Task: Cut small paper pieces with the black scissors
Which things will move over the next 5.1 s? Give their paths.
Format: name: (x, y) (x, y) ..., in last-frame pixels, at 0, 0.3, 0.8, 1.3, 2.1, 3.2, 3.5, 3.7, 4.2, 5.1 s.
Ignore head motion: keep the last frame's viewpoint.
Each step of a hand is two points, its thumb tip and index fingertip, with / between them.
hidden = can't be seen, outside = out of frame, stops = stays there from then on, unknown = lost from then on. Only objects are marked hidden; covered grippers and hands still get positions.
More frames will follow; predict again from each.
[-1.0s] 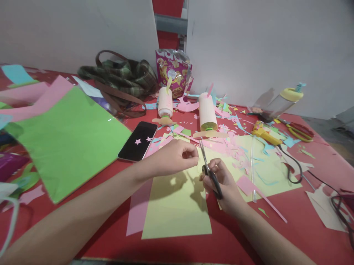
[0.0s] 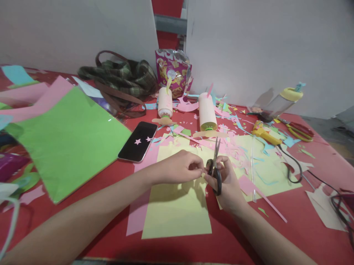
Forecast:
black scissors: (213, 166) (218, 165) (211, 167) (204, 170) (203, 173) (214, 164) (214, 165) (214, 167) (212, 168) (209, 168)
tiny yellow paper cutout: (204, 172) (208, 170) (203, 167) (198, 154) (196, 156) (202, 173) (202, 173) (202, 174) (200, 175) (170, 145)
left hand: (199, 172)/(201, 178) (205, 175)/(204, 179) (202, 165)/(202, 171) (195, 158)/(194, 165) (193, 158)/(192, 165) (199, 172)/(196, 180) (203, 174)/(197, 183) (203, 175)/(200, 184) (200, 175)/(199, 182) (170, 151)/(171, 152)
right hand: (205, 176)/(217, 166) (208, 172)/(222, 163) (204, 176)/(215, 167) (206, 183)/(208, 176) (202, 184)/(205, 178) (203, 178)/(217, 167) (203, 177)/(216, 167) (203, 179)/(216, 167) (202, 179)/(215, 168) (199, 179)/(212, 168)

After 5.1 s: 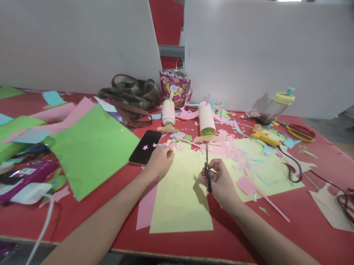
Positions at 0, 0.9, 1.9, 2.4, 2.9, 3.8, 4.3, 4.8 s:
black scissors: (207, 168) (210, 167) (211, 167) (212, 167) (211, 166) (227, 156) (222, 158) (220, 160)
tiny yellow paper cutout: (173, 149) (199, 174) (199, 173) (176, 150) (177, 147) hidden hidden hidden
left hand: (173, 154)/(175, 155) (199, 175)/(200, 180) (197, 175)/(202, 178) (173, 156)/(178, 154) (175, 158)/(179, 155) (183, 166)/(187, 165) (183, 194)/(184, 184) (180, 191)/(182, 184)
right hand: (199, 178)/(210, 168) (202, 175)/(213, 166) (200, 176)/(213, 165) (202, 174)/(213, 165) (202, 174)/(213, 165) (216, 161)/(228, 156) (211, 164)/(224, 158) (209, 165)/(222, 160)

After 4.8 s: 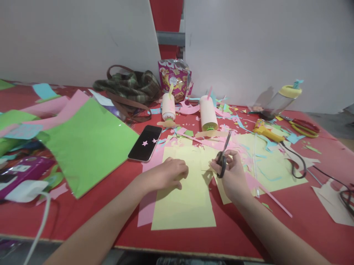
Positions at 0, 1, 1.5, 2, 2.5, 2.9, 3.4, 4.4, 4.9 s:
black scissors: (223, 156) (222, 157) (223, 157) (223, 157) (216, 161) (211, 164) (209, 165) (207, 166) (206, 168)
small yellow paper piece: hidden (195, 188) (204, 197) (206, 192) (203, 174) stops
left hand: (182, 188)/(184, 181) (189, 186)/(188, 187) (200, 195)/(203, 194) (207, 194)/(209, 197) (199, 171)/(204, 179) (200, 173)/(210, 177) (201, 175)/(212, 174) (201, 179)/(210, 181) (199, 180)/(196, 190)
right hand: (212, 162)/(225, 156) (211, 164)/(224, 157) (212, 163)/(224, 157) (212, 164)/(224, 157) (206, 171)/(219, 160) (203, 174)/(215, 162) (207, 176)/(214, 163) (206, 178)/(213, 165) (200, 182)/(211, 167)

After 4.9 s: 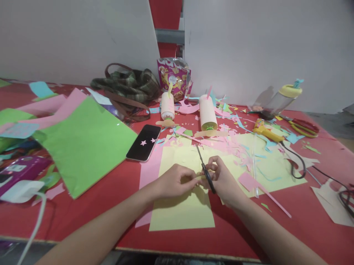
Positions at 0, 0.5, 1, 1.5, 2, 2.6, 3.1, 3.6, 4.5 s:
black scissors: (205, 169) (205, 166) (201, 168) (207, 162) (207, 162) (206, 166) (202, 171) (198, 175) (213, 164)
small yellow paper piece: (201, 175) (193, 162) (192, 145) (203, 146) (204, 147) (201, 146) (194, 149) (187, 154) (200, 171)
left hand: (197, 181)/(195, 190) (188, 160)/(187, 170) (189, 146)/(188, 154) (201, 148)/(202, 156) (202, 150)/(200, 158) (199, 147)/(197, 157) (192, 152)/(189, 162) (183, 157)/(179, 165) (193, 172)/(192, 178)
right hand: (199, 182)/(210, 167) (203, 172)/(209, 169) (203, 179)/(206, 174) (210, 172)/(211, 169) (208, 169)/(210, 168) (207, 175)/(209, 173) (204, 183)/(207, 178) (196, 188)/(204, 183) (203, 176)/(216, 167)

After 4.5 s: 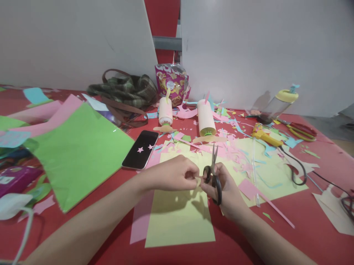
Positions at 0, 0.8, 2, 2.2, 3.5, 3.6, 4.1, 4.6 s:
black scissors: (212, 173) (222, 167) (206, 172) stops
small yellow paper piece: (199, 180) (208, 175) (201, 156) stops
left hand: (192, 182)/(191, 189) (203, 178)/(199, 186) (197, 158)/(195, 168) stops
right hand: (202, 186)/(215, 176) (208, 176)/(220, 170) (211, 185)/(209, 177) (210, 186)/(208, 178) (210, 183)/(209, 179) stops

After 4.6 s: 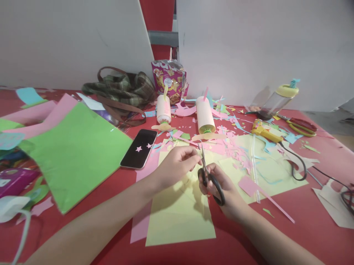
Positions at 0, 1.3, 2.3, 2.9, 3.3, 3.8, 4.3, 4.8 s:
black scissors: (205, 170) (201, 180) (211, 171) (212, 170) (213, 170) (211, 171) (205, 171) (203, 172)
small yellow paper piece: (200, 153) (192, 155) (201, 185) (200, 179) (202, 178) (201, 179) (196, 150) (198, 156)
left hand: (199, 157)/(194, 168) (192, 162)/(186, 172) (193, 189)/(189, 191) (193, 181)/(193, 188) (198, 178)/(196, 187) (196, 184)/(194, 192) (196, 150)/(195, 159) (196, 159)/(197, 167)
right hand: (208, 181)/(208, 179) (201, 189)/(208, 187) (201, 186)/(214, 173) (204, 186)/(214, 173) (205, 184)/(214, 172) (201, 185)/(213, 172) (203, 181)/(208, 174) (204, 183)/(206, 175)

